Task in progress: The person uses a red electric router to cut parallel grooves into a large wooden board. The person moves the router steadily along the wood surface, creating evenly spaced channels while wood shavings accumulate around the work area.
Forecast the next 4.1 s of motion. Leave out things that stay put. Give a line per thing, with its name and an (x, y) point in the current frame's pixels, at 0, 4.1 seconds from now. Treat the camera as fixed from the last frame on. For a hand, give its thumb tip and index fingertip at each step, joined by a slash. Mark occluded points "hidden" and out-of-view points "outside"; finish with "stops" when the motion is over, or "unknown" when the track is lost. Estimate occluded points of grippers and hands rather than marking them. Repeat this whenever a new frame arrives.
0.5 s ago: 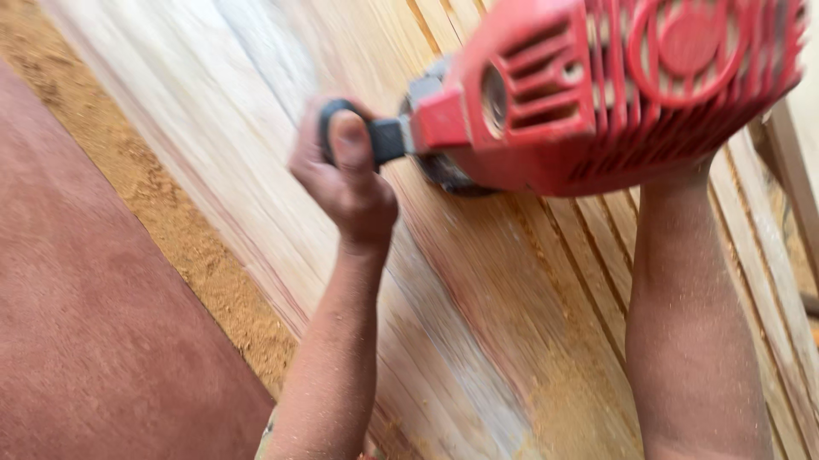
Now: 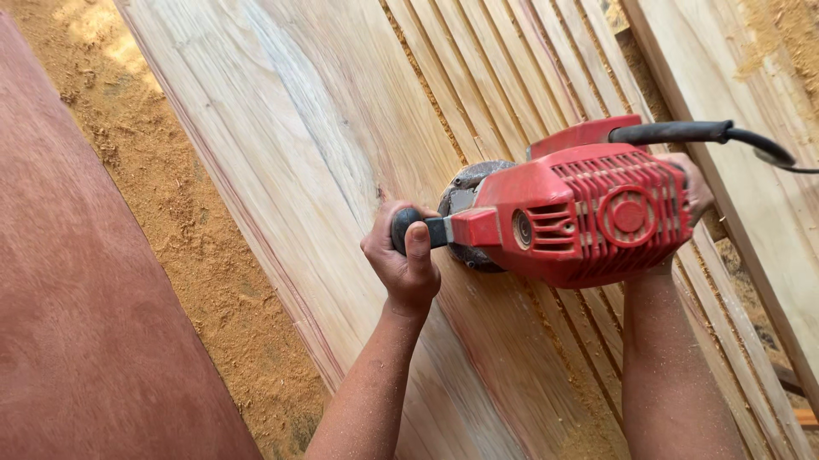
red electric router: (557, 217) outside
left hand: (420, 222)/(422, 215) outside
right hand: (634, 166)/(632, 180) (750, 404)/(773, 402)

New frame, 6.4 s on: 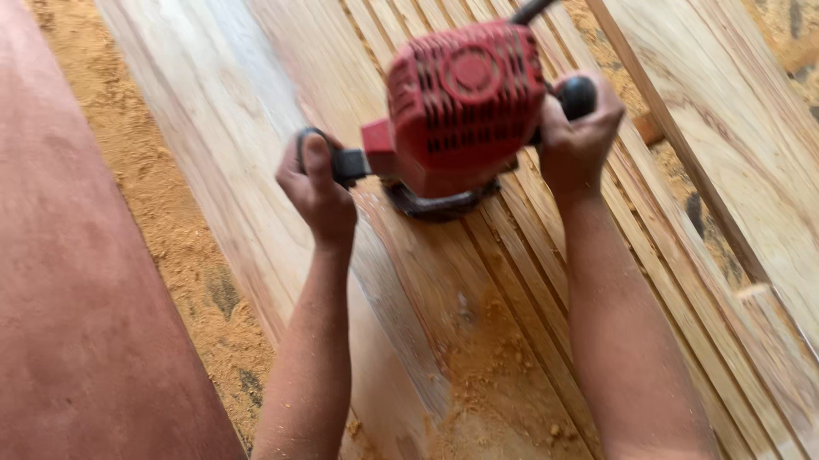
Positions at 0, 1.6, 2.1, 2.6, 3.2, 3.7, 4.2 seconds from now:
red electric router: (454, 121) (482, 204) (535, 270) (581, 337) (608, 388) (644, 446) outside
right hand: (542, 96)/(552, 101) (599, 168)/(608, 170) (631, 231)/(636, 237) (672, 299)/(677, 307) (700, 349)/(707, 357) (734, 410)/(744, 420) (757, 448)/(765, 458)

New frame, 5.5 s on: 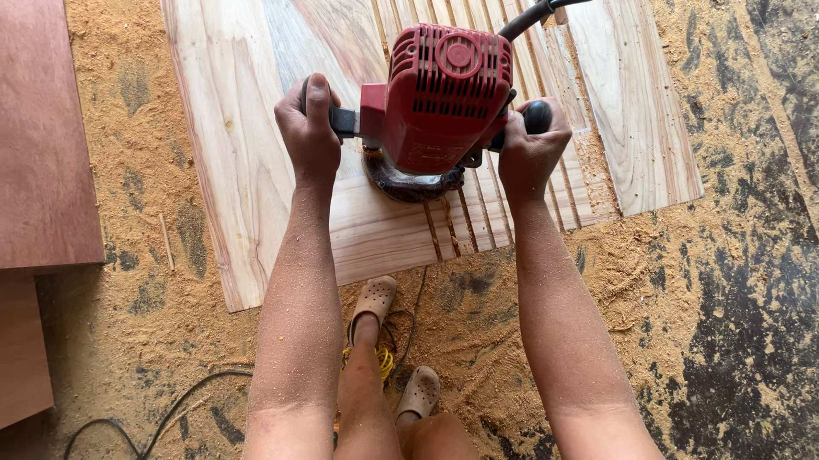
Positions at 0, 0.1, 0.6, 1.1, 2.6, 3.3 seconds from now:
red electric router: (438, 109) (438, 110) (439, 118) (441, 120) (448, 136) (447, 133)
left hand: (315, 76)/(332, 112) (315, 79)/(332, 114) (317, 88)/(335, 122) (317, 92)/(336, 125) (321, 106)/(339, 138) (320, 107)/(337, 136)
right hand: (513, 113)/(518, 120) (513, 115)/(519, 121) (516, 124)/(521, 129) (518, 126)/(522, 131) (524, 137)/(525, 143) (526, 139)/(530, 145)

